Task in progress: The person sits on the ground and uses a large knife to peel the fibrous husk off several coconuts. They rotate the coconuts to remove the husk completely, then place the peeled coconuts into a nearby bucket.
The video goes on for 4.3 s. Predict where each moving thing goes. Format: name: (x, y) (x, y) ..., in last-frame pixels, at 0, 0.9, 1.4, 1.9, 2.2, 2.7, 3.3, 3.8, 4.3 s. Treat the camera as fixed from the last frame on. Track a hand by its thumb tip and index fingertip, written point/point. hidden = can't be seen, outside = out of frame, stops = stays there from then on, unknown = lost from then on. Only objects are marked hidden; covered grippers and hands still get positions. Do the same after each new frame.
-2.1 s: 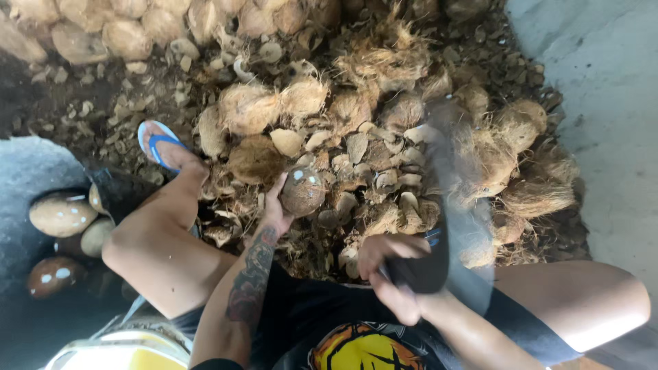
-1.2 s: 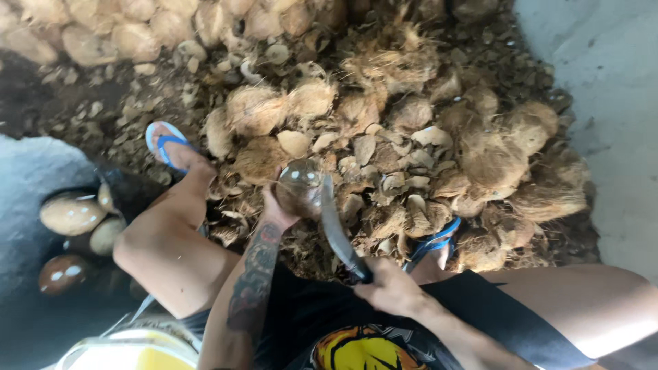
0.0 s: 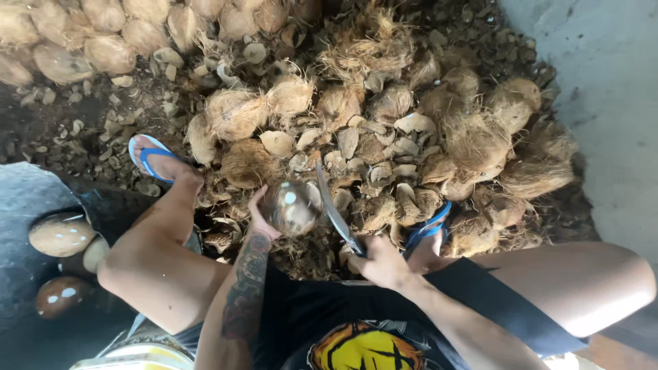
brown coconut with white spots: (291, 209) (289, 199) (293, 188) (293, 187) (290, 188) (293, 189) (296, 191) (286, 191) (282, 188)
large curved knife: (334, 214) (534, 341) (375, 199) (369, 264) (424, 196) (366, 211) (358, 206) (359, 210) (334, 207)
left hand: (268, 184)/(285, 186) (271, 185)/(280, 185) (264, 166)/(286, 162) (274, 173)/(284, 172) (274, 174)/(282, 172) (274, 174)/(284, 175) (277, 181)/(284, 175) (259, 173)/(270, 172) (256, 161)/(280, 163)
right hand: (350, 258)/(359, 267) (362, 265)/(374, 271) (359, 249)/(364, 256) (355, 244)/(357, 259) (365, 257)/(373, 272) (353, 250)/(355, 261) (339, 263)/(343, 280) (356, 247)/(358, 258) (344, 256)/(350, 255)

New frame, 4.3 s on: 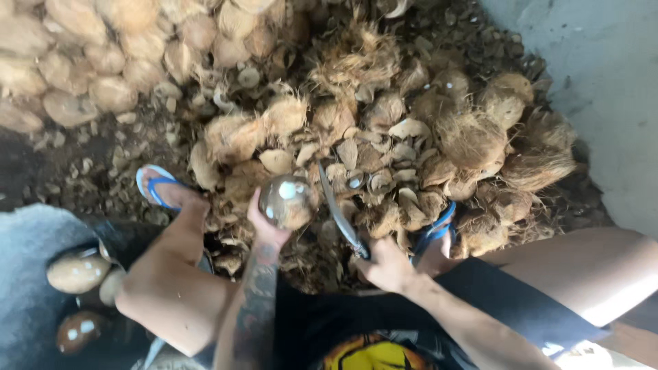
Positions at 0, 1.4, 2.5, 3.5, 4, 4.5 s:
brown coconut with white spots: (286, 202) (292, 198) (299, 197) (227, 177) outside outside
large curved knife: (338, 216) (323, 228) (340, 230) (337, 196) outside outside
left hand: (257, 179)/(282, 179) (268, 180)/(289, 177) (289, 176)/(288, 172) (184, 164)/(212, 148) outside outside
right hand: (353, 263)/(359, 261) (353, 269)/(353, 256) (334, 295)/(342, 306) (342, 278)/(349, 282) outside outside

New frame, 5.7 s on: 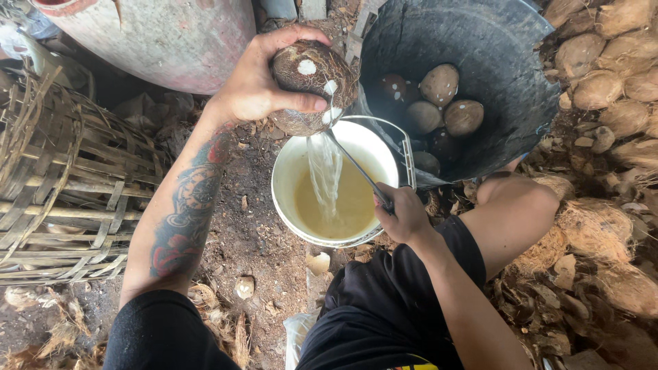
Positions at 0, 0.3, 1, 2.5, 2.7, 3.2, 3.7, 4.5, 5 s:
brown coconut with white spots: (313, 87) (312, 84) (321, 113) (587, 289) (533, 295) (531, 300) (517, 298) (504, 294) (530, 296)
large curved knife: (353, 162) (356, 160) (369, 171) outside outside outside outside outside outside
left hand: (325, 107)/(329, 46) (329, 107)/(331, 40) (330, 150)/(343, 99) (605, 250)/(596, 285) (557, 280)/(536, 281) (555, 278)/(546, 289) (544, 280)/(531, 288) (533, 281)/(516, 290) (558, 276)/(544, 291)
right hand: (376, 203)/(382, 210) (381, 199)/(388, 204) (394, 220)/(398, 224) outside outside outside outside outside outside

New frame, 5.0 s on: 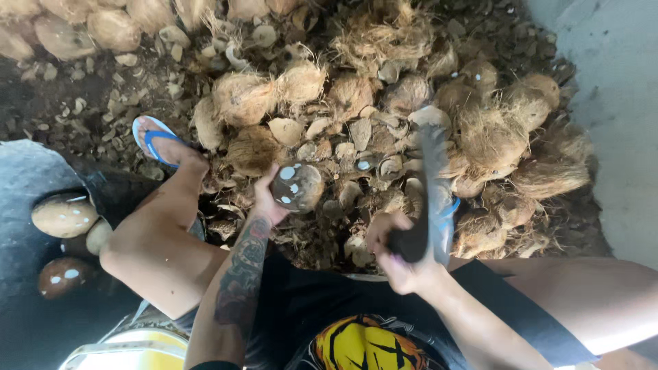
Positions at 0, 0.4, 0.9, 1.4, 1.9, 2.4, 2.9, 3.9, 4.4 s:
brown coconut with white spots: (297, 187) (299, 191) (305, 193) (305, 194) (309, 188) (305, 187) (304, 191) (302, 193) (310, 199)
large curved knife: (434, 195) (360, 204) (360, 216) (365, 221) (344, 212) (342, 216) (540, 330) (361, 197) (360, 212)
left hand: (277, 165)/(295, 171) (270, 169)/(288, 169) (277, 169)/(292, 168) (282, 169)/(302, 174) (293, 168)/(303, 171) (286, 171)/(299, 174) (290, 179)/(299, 178) (272, 173)/(319, 163) (282, 171)/(307, 165)
right hand: (373, 243)/(381, 249) (366, 248)/(370, 261) (362, 253)/(369, 263) (369, 254)/(372, 264) (349, 250)/(357, 247) (354, 248)/(357, 232) (394, 258)/(393, 275) (365, 255)/(374, 265) (363, 253)/(375, 274)

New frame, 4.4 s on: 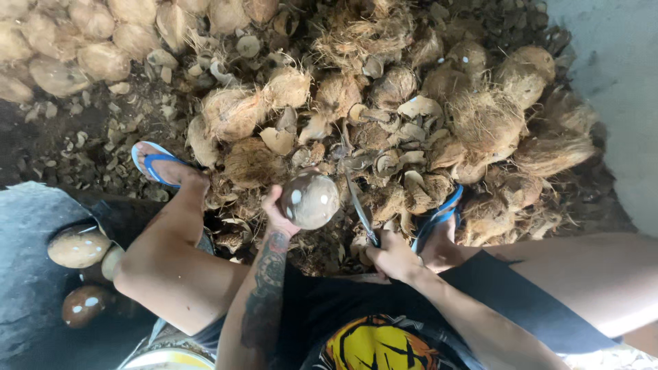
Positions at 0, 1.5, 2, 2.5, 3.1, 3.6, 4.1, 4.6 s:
brown coconut with white spots: (309, 200) (298, 194) (300, 187) (299, 190) (297, 189) (299, 191) (310, 198) (296, 184)
large curved knife: (360, 211) (355, 216) (358, 217) (327, 232) (356, 215) (339, 230) (323, 236) (361, 206)
left hand: (280, 175)/(305, 167) (273, 177)/(288, 175) (272, 172)/(291, 167) (279, 168)/(294, 175) (274, 173)/(289, 172) (275, 172)/(291, 171) (303, 174)/(305, 181) (264, 161)/(287, 157)
right hand: (366, 252)/(379, 273) (358, 254)/(369, 269) (371, 256)/(376, 257) (364, 273)/(352, 249) (355, 246)/(367, 265) (365, 265)/(362, 251) (372, 268)/(365, 252) (367, 255)/(377, 252)

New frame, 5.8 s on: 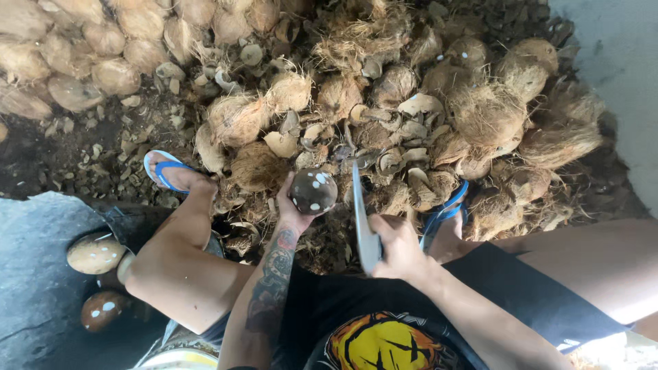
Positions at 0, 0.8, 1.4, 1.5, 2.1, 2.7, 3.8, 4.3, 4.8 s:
brown coconut with white spots: (313, 191) (304, 191) (310, 197) (310, 197) (302, 188) outside (70, 292) stops
large curved knife: (362, 218) (347, 210) (364, 141) (362, 130) (353, 118) hidden hidden (356, 152) (360, 138)
left hand: (293, 170)/(310, 178) (281, 173)/(298, 172) (291, 184)/(306, 183) (291, 184)/(308, 184) (281, 174)/(299, 173) outside outside (140, 142)/(162, 130) (297, 178)/(297, 178)
right hand: (361, 257)/(371, 236) (367, 248)/(368, 230) (376, 189)/(382, 167) (377, 180)/(381, 157) (358, 161)/(356, 143) (21, 223)/(10, 201) (57, 226)/(52, 224) (343, 75)/(332, 83) (385, 180)/(395, 161)

